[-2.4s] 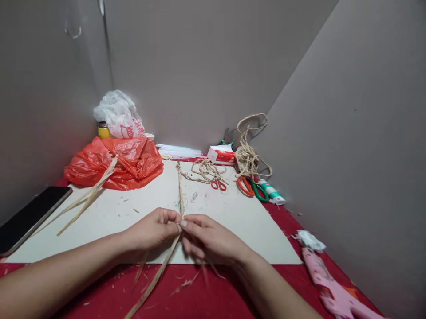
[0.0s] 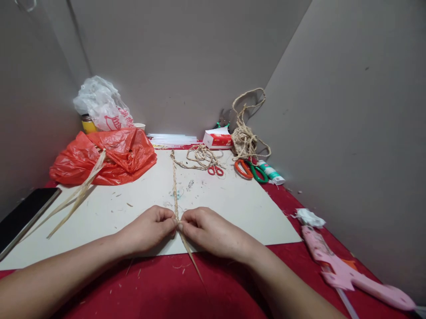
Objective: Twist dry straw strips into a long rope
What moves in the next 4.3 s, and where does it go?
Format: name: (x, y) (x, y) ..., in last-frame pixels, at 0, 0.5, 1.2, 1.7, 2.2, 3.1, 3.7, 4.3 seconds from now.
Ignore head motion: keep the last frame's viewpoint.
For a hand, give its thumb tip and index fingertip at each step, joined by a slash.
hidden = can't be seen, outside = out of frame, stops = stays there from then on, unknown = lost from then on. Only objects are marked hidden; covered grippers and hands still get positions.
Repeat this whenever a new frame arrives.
left hand: (178, 224)/(170, 235) (180, 225)/(173, 239) (181, 227)/(182, 236) (184, 231)/(188, 232) (176, 224)/(177, 220) (151, 203)/(161, 190) (174, 227)/(181, 236) (174, 223)/(170, 235)
right hand: (182, 225)/(193, 238) (181, 254)/(183, 271) (175, 222)/(180, 238) (175, 224)/(185, 236) (174, 227)/(179, 235) (176, 230)/(178, 239) (176, 230)/(179, 241) (182, 230)/(190, 239)

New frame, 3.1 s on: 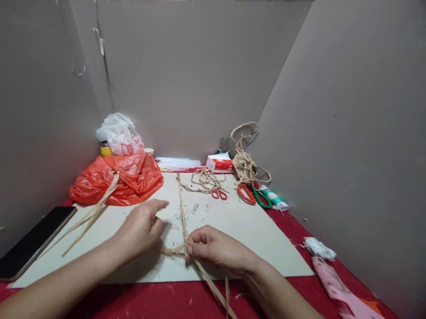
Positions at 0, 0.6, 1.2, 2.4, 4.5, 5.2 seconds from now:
left hand: (162, 224)/(171, 211) (184, 249)/(190, 260) (183, 246)/(179, 258) (196, 245)/(186, 255) unknown
right hand: (185, 252)/(187, 263) (186, 252)/(189, 264) (192, 253)/(199, 263) (189, 229)/(187, 234) (181, 250)/(184, 262) (192, 252)/(200, 269)

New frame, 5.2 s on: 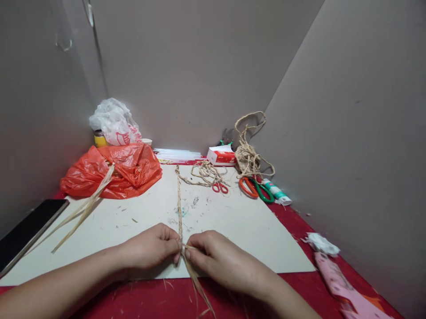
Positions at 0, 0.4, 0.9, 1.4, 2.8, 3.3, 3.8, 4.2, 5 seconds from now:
braided straw rope with loose strip ends: (179, 208) (181, 207) (179, 210) (177, 198) (186, 135) (182, 136) (174, 146) (175, 153) (173, 153)
left hand: (182, 249)/(177, 264) (189, 248)/(175, 264) (189, 253)/(178, 264) (182, 243)/(175, 251) (90, 153)/(91, 146) (167, 135)/(170, 142) (175, 134)/(172, 142) (179, 143)/(174, 149) (175, 145)/(174, 148)
right hand: (190, 249)/(198, 266) (194, 281)/(197, 299) (209, 202)/(212, 214) (173, 169)/(176, 169) (230, 125)/(229, 137) (190, 136)/(189, 137) (180, 145)/(174, 146) (179, 151)/(173, 152) (178, 153)/(170, 156)

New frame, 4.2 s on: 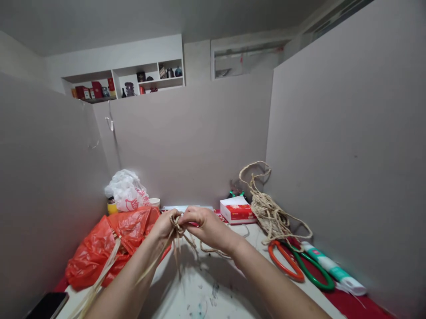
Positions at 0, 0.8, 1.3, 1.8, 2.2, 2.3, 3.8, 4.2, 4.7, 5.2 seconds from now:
braided straw rope with loose strip ends: (180, 227) (177, 227) (180, 228) (180, 225) (183, 224) (182, 224) (185, 230) (181, 220) (192, 206) (205, 157)
left hand: (183, 213)/(179, 220) (179, 216)/(178, 220) (180, 210)/(175, 217) (179, 207)/(174, 216) (178, 205)/(176, 216) (178, 204)/(176, 215) (176, 204)/(176, 217) (170, 197)/(168, 210) (162, 193)/(158, 205) (132, 197)/(133, 203)
right hand: (183, 225)/(177, 227) (182, 228)/(175, 231) (185, 224)/(180, 227) (185, 222)/(179, 216) (187, 221)/(182, 220) (188, 221)/(183, 222) (187, 221)/(191, 225) (188, 218)/(192, 222) (201, 202)/(210, 205) (254, 137)/(266, 138)

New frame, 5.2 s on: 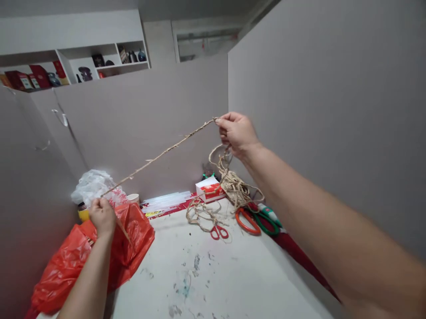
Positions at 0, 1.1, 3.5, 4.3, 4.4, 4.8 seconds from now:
braided straw rope with loose strip ends: (174, 146) (180, 99) (173, 164) (213, 287) (199, 297) (150, 289)
left hand: (104, 200)/(106, 206) (95, 214)/(97, 217) unknown
right hand: (214, 121)/(224, 122) outside/(213, 12) (257, 113)/(251, 130) unknown

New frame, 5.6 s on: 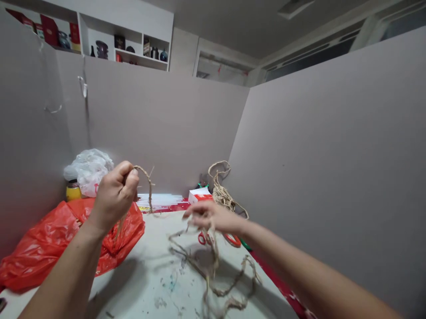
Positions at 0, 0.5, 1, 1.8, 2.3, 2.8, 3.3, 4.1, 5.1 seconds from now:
braided straw rope with loose strip ends: (210, 270) (217, 253) (204, 247) (204, 246) (204, 248) (205, 248) (202, 249) (203, 250) (197, 253)
left hand: (139, 174)/(135, 187) (170, 207)/(166, 212) (174, 204)/(167, 210) (181, 208)/(177, 206) (176, 211)/(177, 200) unknown
right hand: (192, 226)/(185, 224) (212, 210)/(204, 203) (182, 195)/(183, 198) (187, 200)/(188, 202) (181, 202)/(178, 201) (176, 208)/(175, 208) (183, 209)/(185, 211) (188, 202)/(190, 205) (168, 209)/(169, 208)

